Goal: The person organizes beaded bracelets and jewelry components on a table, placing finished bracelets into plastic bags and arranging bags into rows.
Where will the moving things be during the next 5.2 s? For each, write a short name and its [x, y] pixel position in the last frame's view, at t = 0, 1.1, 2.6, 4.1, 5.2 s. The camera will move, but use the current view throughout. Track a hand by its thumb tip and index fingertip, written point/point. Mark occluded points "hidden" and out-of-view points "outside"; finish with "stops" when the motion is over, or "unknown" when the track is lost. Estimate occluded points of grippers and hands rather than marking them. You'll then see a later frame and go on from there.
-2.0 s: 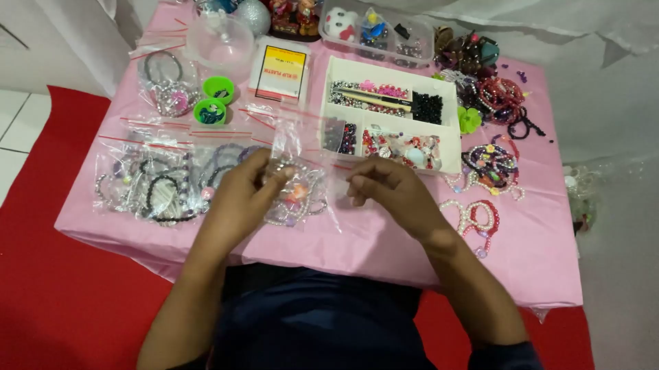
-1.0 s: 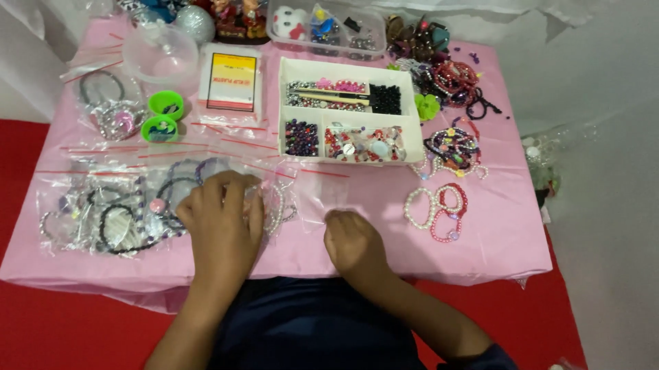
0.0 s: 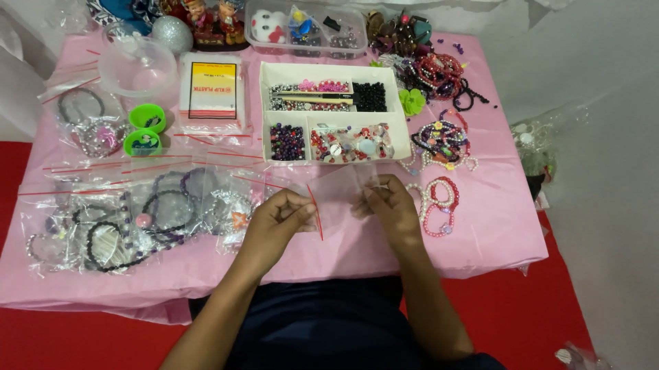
clear zip bag with red seal: [340, 199] [334, 217] [348, 140] [339, 163] [319, 190]
left hand: [311, 209]/[311, 205] [333, 218]/[326, 214] [311, 146]/[305, 127] [350, 186]/[345, 143] [376, 242]/[380, 222]
right hand: [368, 192]/[366, 183] [338, 205]/[336, 210] [364, 152]/[360, 121] [356, 166]/[339, 164] [446, 200]/[445, 200]

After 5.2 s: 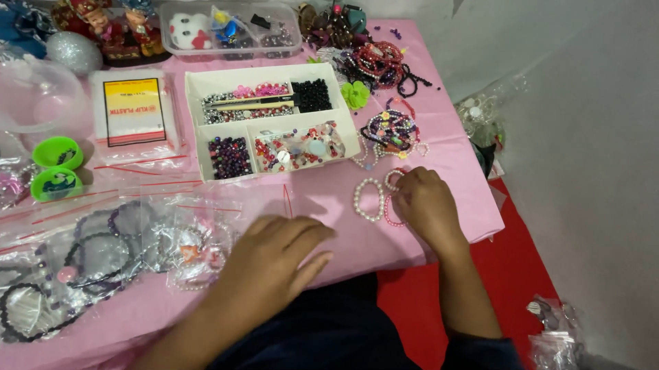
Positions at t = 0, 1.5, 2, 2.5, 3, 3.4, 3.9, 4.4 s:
clear zip bag with red seal: [263, 209] [263, 209] [260, 216] [258, 221] [279, 205] [287, 191] [284, 181] [277, 176]
small white pearl bracelet: [396, 180] [384, 193] [300, 216] [318, 199] [330, 173] [303, 166] [288, 171] [281, 179]
red bead bracelet: hidden [360, 205] [340, 203] stops
left hand: [330, 256]/[332, 234] [346, 188]/[347, 170] [291, 220]/[289, 212] [278, 237]/[283, 207] [282, 204]/[273, 200] [293, 197]/[276, 186] [285, 183]/[287, 171] [276, 173]/[283, 167]
right hand: [401, 193]/[401, 193] [403, 187]/[390, 183] [323, 210]/[318, 200] [333, 198]/[326, 191] [354, 166]/[345, 157] [328, 150]/[313, 144] [296, 163]/[292, 153] [294, 170]/[282, 146]

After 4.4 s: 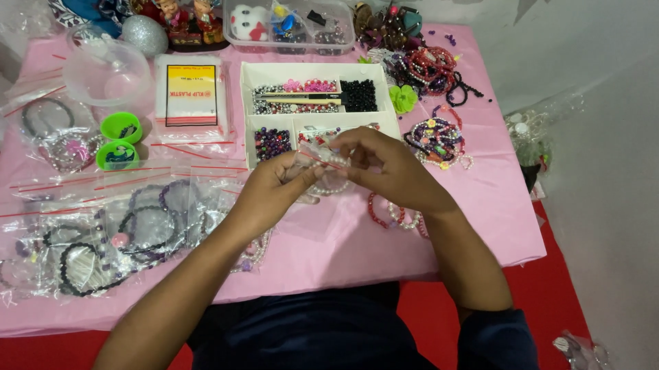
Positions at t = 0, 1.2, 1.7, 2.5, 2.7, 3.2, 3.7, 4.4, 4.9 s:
clear zip bag with red seal: [325, 175] [324, 187] [319, 187] [320, 185] [320, 185] [320, 185] [320, 186] [312, 177] [281, 160]
small white pearl bracelet: [329, 179] [321, 209] [318, 208] hidden hidden hidden hidden [307, 192] [276, 179]
left hand: [322, 171]/[329, 166] [309, 181]/[315, 173] [304, 164]/[306, 158] [318, 178]/[314, 174] [320, 179]/[314, 177] [318, 180]/[315, 177] [317, 180]/[315, 177] [287, 160]/[287, 157] [241, 139]/[243, 136]
right hand: [341, 170]/[332, 146] [345, 159]/[341, 157] [341, 178]/[337, 176] [325, 180]/[323, 174] [325, 179]/[321, 175] [324, 180]/[321, 177] [323, 185]/[319, 181] [344, 165]/[341, 163] [356, 155]/[347, 144]

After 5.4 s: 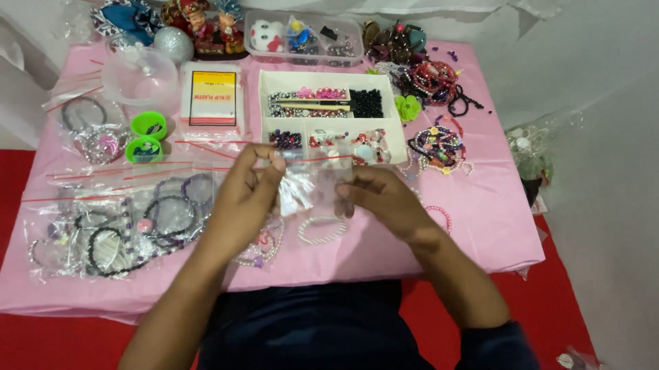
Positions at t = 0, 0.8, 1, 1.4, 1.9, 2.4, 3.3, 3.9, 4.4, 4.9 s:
zip bag with orange-charm pearl bracelet: [259, 234] [259, 234] [259, 234] [259, 234] [259, 234] [261, 232] [323, 220] [298, 245] [298, 244] [376, 218]
clear zip bag with red seal: [317, 197] [261, 213] [267, 215] [267, 215] [267, 215] [267, 218] [332, 219] [307, 229] [305, 228] [387, 211]
small white pearl bracelet: [321, 230] [258, 233] [264, 234] [264, 234] [264, 234] [268, 239] [326, 249] [310, 256] [311, 254] [386, 230]
red bead bracelet: [389, 208] [389, 208] [389, 208] [408, 201] [429, 185] stops
large white pearl bracelet: [406, 210] [406, 210] [406, 210] [429, 191] [441, 188] [453, 185] stops
pink bead bracelet: [438, 220] hidden hidden hidden [471, 197] stops
left hand: [275, 164]/[280, 161] [248, 219]/[224, 191] [250, 215]/[246, 212] [258, 223]/[245, 205] [205, 232]/[202, 226] [263, 241]/[236, 228] [248, 245]/[218, 216] [268, 233]/[271, 216] [295, 234]/[288, 212] [291, 237]/[280, 217]
right hand: [340, 191]/[330, 187] [404, 194]/[401, 187] [402, 223]/[398, 208] [427, 210]/[418, 199] [430, 195]/[414, 189] [275, 233]/[287, 208] [331, 230]/[329, 185] [322, 211]/[316, 219] [307, 226]/[308, 209] [384, 206]/[393, 205]

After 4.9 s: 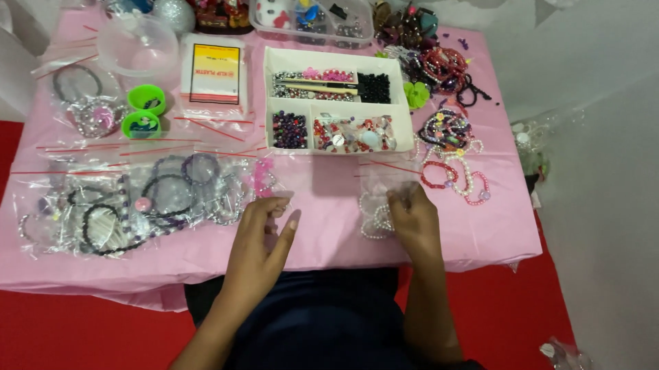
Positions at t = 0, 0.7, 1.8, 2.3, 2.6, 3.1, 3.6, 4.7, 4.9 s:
small white pearl bracelet: [389, 218] [404, 224] hidden [400, 222] stops
empty clear zip bag with red seal: hidden hidden hidden [292, 176] [287, 174] [297, 176] [288, 173] [324, 210] [333, 216]
empty clear zip bag with red seal: hidden hidden hidden hidden hidden [278, 173] [279, 178] [301, 204] [322, 195]
zip bag with bright pink bracelet: [264, 181] [264, 181] [260, 178] [240, 176] [235, 178] [235, 176] [242, 171] [261, 180] [261, 180]
zip bag with black bracelet with pink bead: [166, 195] [166, 195] [166, 195] [153, 188] stops
left hand: [295, 221]/[284, 200] [365, 243]/[363, 213] [294, 215]/[285, 191] [233, 190]/[228, 192] [218, 188]/[213, 188] [227, 186]/[220, 188] [244, 189]/[236, 187] [319, 214]/[334, 201] [325, 228]/[329, 205]
right hand: [389, 194]/[397, 194] [409, 199]/[409, 191] [353, 201]/[358, 187] [294, 201]/[299, 177] [288, 189]/[292, 180] [310, 178]/[310, 171] [309, 180]/[307, 178] [346, 216]/[358, 187] [347, 211]/[344, 209]

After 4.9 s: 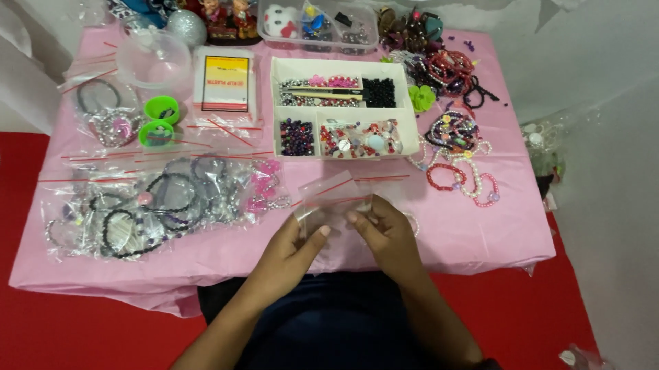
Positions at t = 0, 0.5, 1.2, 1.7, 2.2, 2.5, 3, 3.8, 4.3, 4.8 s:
empty clear zip bag with red seal: [338, 220] [369, 217] [520, 193] [509, 192] [502, 192] stops
empty clear zip bag with red seal: [327, 199] [328, 204] [265, 162] [261, 163] [255, 165] [255, 165] [255, 165] hidden hidden hidden
black bead bracelet with orange charm: [451, 131] [451, 131] [451, 131] [451, 131] [451, 131] [454, 134] [497, 141] [485, 183] stops
zip bag with bright pink bracelet: [264, 187] [264, 187] [264, 187] [264, 187] [264, 187] [264, 187] [264, 187] [264, 187] [269, 191] [286, 213]
left hand: [329, 231]/[333, 208] [345, 216]/[337, 186] [298, 149]/[294, 161] [289, 160]/[283, 133] [239, 221]/[237, 204] [247, 221]/[247, 205] [246, 221]/[247, 207] [266, 220]/[254, 187] [255, 208]/[241, 191] [272, 225]/[265, 187]
right hand: [352, 215]/[348, 213] [361, 206]/[359, 202] [537, 181]/[530, 191] [525, 168]/[542, 163] [475, 138]/[468, 138] [447, 159]/[450, 148] [521, 140]/[518, 136] [413, 204]/[403, 183] [287, 210]/[285, 200] [318, 242]/[310, 238]

